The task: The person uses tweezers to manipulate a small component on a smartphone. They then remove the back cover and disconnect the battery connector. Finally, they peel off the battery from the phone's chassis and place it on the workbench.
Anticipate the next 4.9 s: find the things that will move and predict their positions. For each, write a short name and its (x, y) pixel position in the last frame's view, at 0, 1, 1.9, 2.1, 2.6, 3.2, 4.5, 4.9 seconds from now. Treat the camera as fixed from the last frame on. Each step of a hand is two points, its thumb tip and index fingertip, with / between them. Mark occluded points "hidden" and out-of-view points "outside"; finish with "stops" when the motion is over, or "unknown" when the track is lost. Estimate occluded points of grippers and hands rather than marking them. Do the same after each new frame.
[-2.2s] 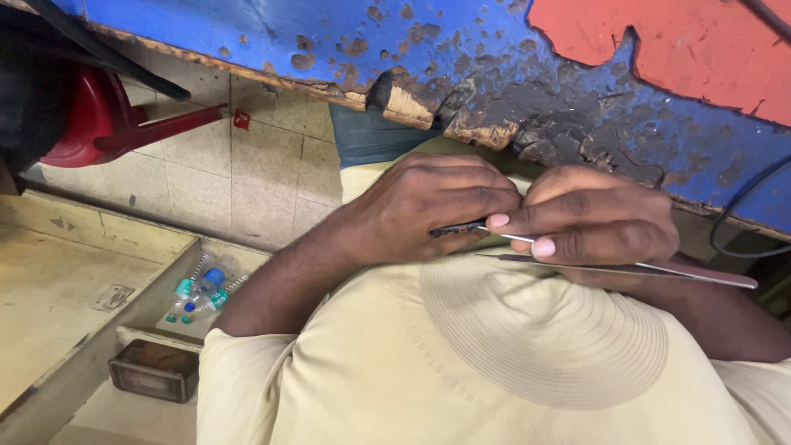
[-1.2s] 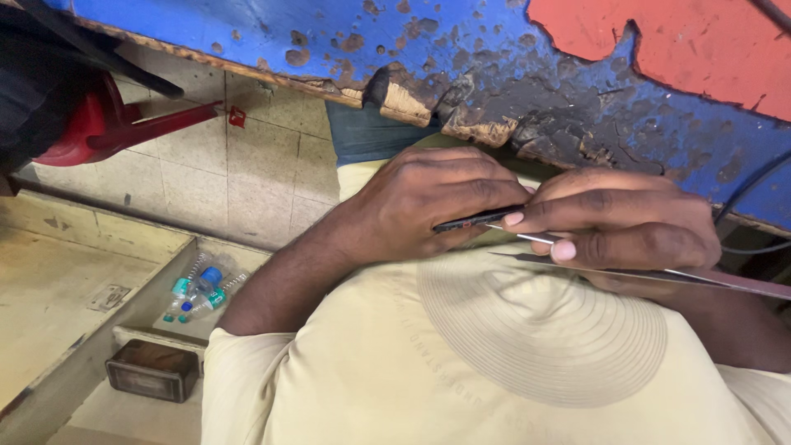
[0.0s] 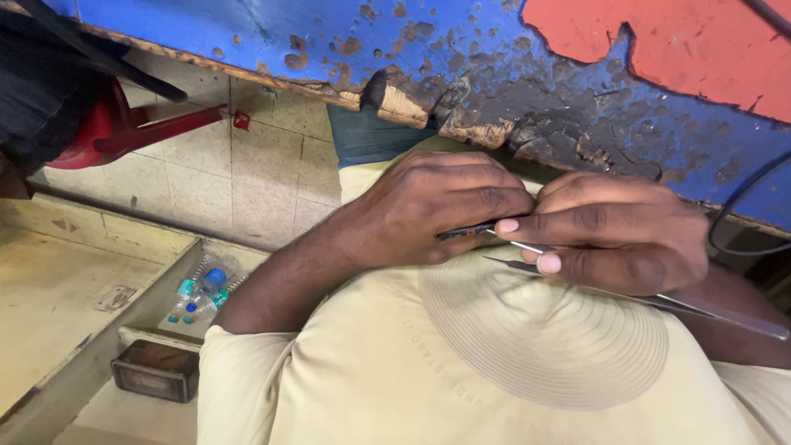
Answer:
metal tweezers: (637, 294) (648, 308) (648, 305) (654, 318) (627, 314) (643, 313) (674, 250) (660, 308)
left hand: (507, 235)/(524, 202) (510, 240)/(528, 204) (510, 242)/(527, 212) (515, 241)/(533, 216) (515, 245)/(536, 215) (509, 249)/(540, 213) (507, 249)/(528, 212) (513, 244)/(533, 215)
right hand: (532, 268)/(539, 250) (529, 267)/(544, 255) (529, 275)/(542, 253) (533, 274)/(526, 235) (528, 274)/(526, 250) (545, 284)/(551, 267) (574, 264)/(583, 241) (537, 275)/(550, 260)

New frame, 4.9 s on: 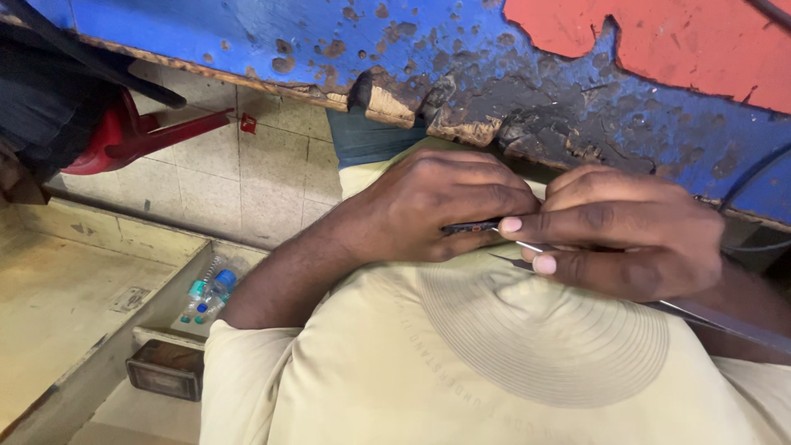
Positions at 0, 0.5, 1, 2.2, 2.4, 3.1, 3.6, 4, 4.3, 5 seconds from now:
black smartphone with open back: (472, 226) (471, 228) (485, 227) (487, 243) (502, 290) (445, 232) outside outside outside outside
metal tweezers: (643, 299) (625, 311) (608, 311) (757, 213) outside hidden hidden outside stops
black charging cable: (749, 176) (749, 176) (749, 176) (749, 176) (749, 176) outside (737, 48) (648, 66) (637, 38) outside
left hand: (508, 238)/(527, 208) (506, 244)/(531, 212) (511, 249)/(544, 213) (516, 254)/(550, 228) (513, 292)/(573, 264) (468, 441)/(586, 389) unknown
right hand: (530, 269)/(542, 253) (518, 271)/(518, 230) (523, 277)/(536, 275) (759, 229)/(730, 199) outside outside outside (637, 96)/(710, 28) (676, 32)/outside (625, 43)/(669, 17)

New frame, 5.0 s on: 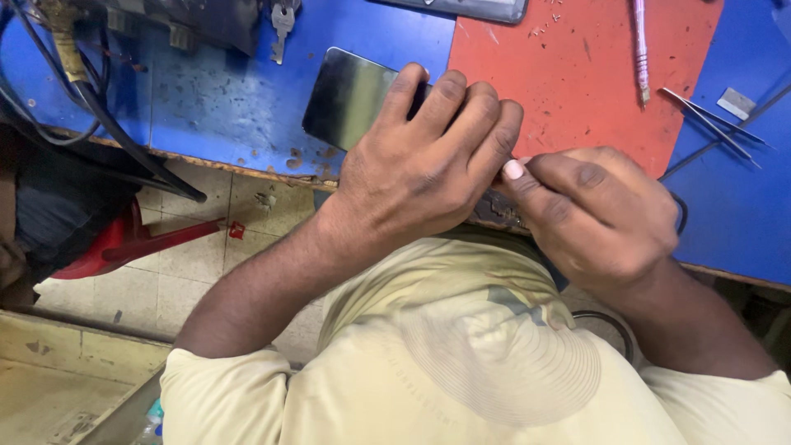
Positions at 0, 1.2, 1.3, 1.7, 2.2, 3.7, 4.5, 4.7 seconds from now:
black smartphone with open back: (389, 117) (410, 101) (412, 95) (508, 61) (653, 26) (685, 94) (756, 80) (759, 79)
black charging cable: (677, 210) (600, 259) (600, 261) (598, 266) stops
left hand: (491, 150)/(496, 98) (510, 155)/(511, 121) (510, 157)/(518, 126) (565, 177)/(584, 165) (564, 166)/(639, 164) outside outside outside
right hand: (501, 174)/(514, 167) (528, 172)/(516, 178) (536, 175)/(520, 178) (648, 41)/(546, 85) (777, 46)/(636, 44) outside/(640, 74) outside/(728, 41) outside/(720, 43)

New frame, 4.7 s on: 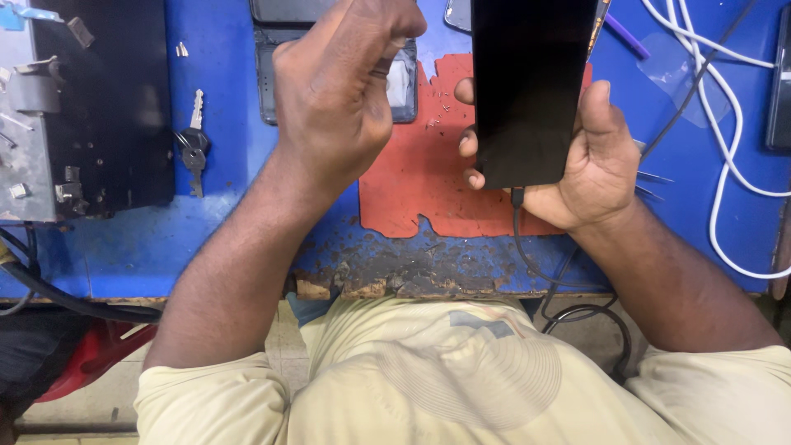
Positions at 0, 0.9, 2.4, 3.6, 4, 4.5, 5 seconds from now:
black smartphone with open back: (531, 84) (511, 99) (491, 94) (490, 92) (513, 130) (538, 169) (504, 79)
black charging cable: (522, 247) (522, 247) (522, 247) (522, 247) (585, 205) (594, 211) (611, 224)
left hand: (384, 35)/(408, 23) (438, 34)/(436, 14) (424, 49)/(459, 40) (471, 90)/(448, 5) (471, 224)/(496, 191) (466, 155)/(464, 80) (443, 56)/(456, 22)
right hand: (614, 80)/(502, 68) (596, 92)/(487, 84) (491, 156)/(509, 78) (473, 150)/(520, 78) (615, 253)/(634, 230) (553, 213)/(600, 196) (486, 137)/(554, 98)

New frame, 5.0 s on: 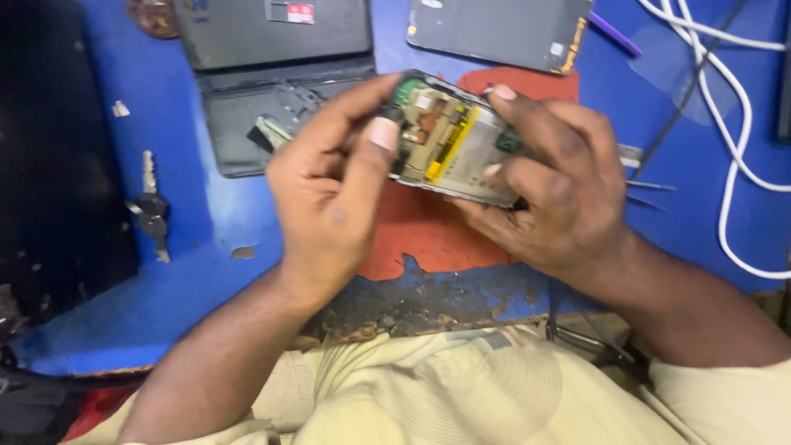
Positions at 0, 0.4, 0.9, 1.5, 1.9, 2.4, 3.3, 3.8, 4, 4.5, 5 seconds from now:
black smartphone with open back: (460, 142) (465, 144) (459, 135) (457, 129) (513, 102) (447, 160) (452, 151) (437, 141) (444, 145) (439, 143) (439, 137)
left hand: (386, 129)/(397, 86) (391, 121)/(409, 95) (365, 100)/(383, 84) (335, 85)/(387, 67) (343, 95)/(391, 51) (395, 133)/(481, 127) (411, 147)/(476, 137) (416, 174)/(447, 168) (420, 181)/(457, 153) (424, 188)/(447, 168) (404, 168)/(452, 126)
right hand: (453, 191)/(514, 166) (460, 192)/(517, 164) (459, 200)/(518, 135) (486, 204)/(509, 118) (602, 113)/(502, 114) (505, 153)/(512, 139) (522, 138)/(534, 111) (490, 169)/(532, 113) (493, 168)/(527, 113) (491, 168)/(528, 112) (506, 157)/(517, 125)

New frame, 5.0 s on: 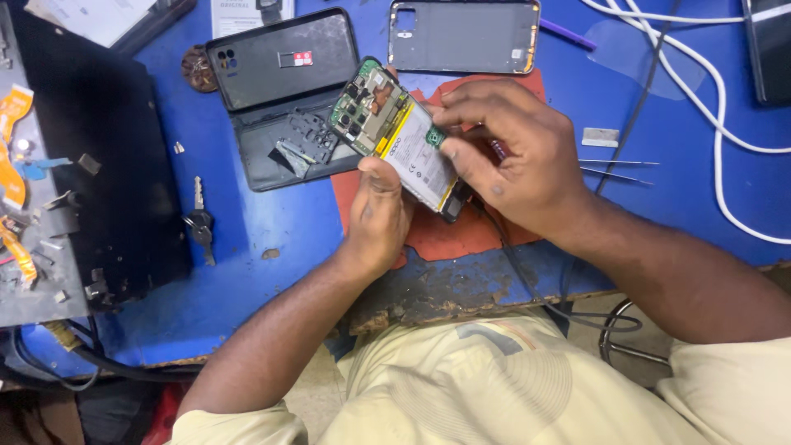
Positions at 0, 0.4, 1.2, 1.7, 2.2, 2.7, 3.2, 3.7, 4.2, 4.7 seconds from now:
black smartphone with open back: (402, 138) (396, 147) (393, 147) (383, 140) (392, 148) (390, 154) (393, 154) (400, 155) (401, 153) (378, 143)
left hand: (367, 166)/(419, 129) (431, 170)/(402, 97) (424, 171)/(390, 90) (412, 160)/(375, 88) (429, 166)/(388, 102) (424, 171)/(396, 104) (419, 171)/(391, 98) (426, 169)/(417, 123) (417, 172)/(405, 108) (398, 159)/(372, 93)
right hand: (451, 144)/(448, 115) (441, 153)/(456, 140) (449, 136)/(458, 135) (428, 153)/(435, 123) (436, 146)/(449, 138) (438, 144)/(455, 138) (438, 144)/(444, 126) (434, 137)/(450, 136) (451, 126)/(448, 122) (438, 140)/(450, 124)

